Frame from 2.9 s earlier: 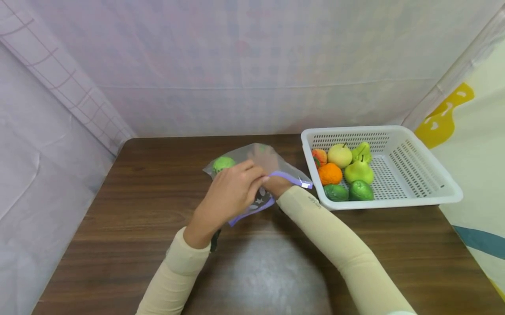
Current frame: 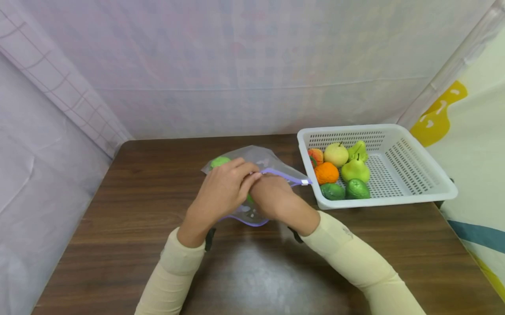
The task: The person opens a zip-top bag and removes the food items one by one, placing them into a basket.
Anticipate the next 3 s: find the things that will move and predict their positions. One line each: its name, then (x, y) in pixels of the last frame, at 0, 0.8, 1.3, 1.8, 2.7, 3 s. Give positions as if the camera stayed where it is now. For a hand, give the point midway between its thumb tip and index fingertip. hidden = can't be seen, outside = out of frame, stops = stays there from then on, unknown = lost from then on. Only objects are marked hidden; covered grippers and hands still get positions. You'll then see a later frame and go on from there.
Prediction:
bright green bumpy guava: (249, 200) (252, 203) (257, 202) (268, 202) (291, 185) (303, 172)
right hand: (252, 190) (252, 196) (255, 202) (262, 204) (283, 186) (295, 174)

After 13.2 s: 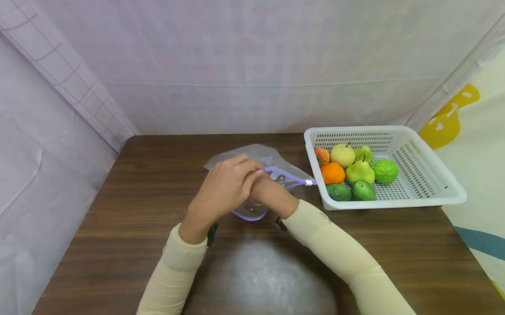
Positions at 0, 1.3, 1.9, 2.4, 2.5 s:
green custard apple with dark spots: hidden hidden (276, 200) (288, 185) hidden
right hand: (236, 184) (252, 196) (261, 197) (279, 184) unknown

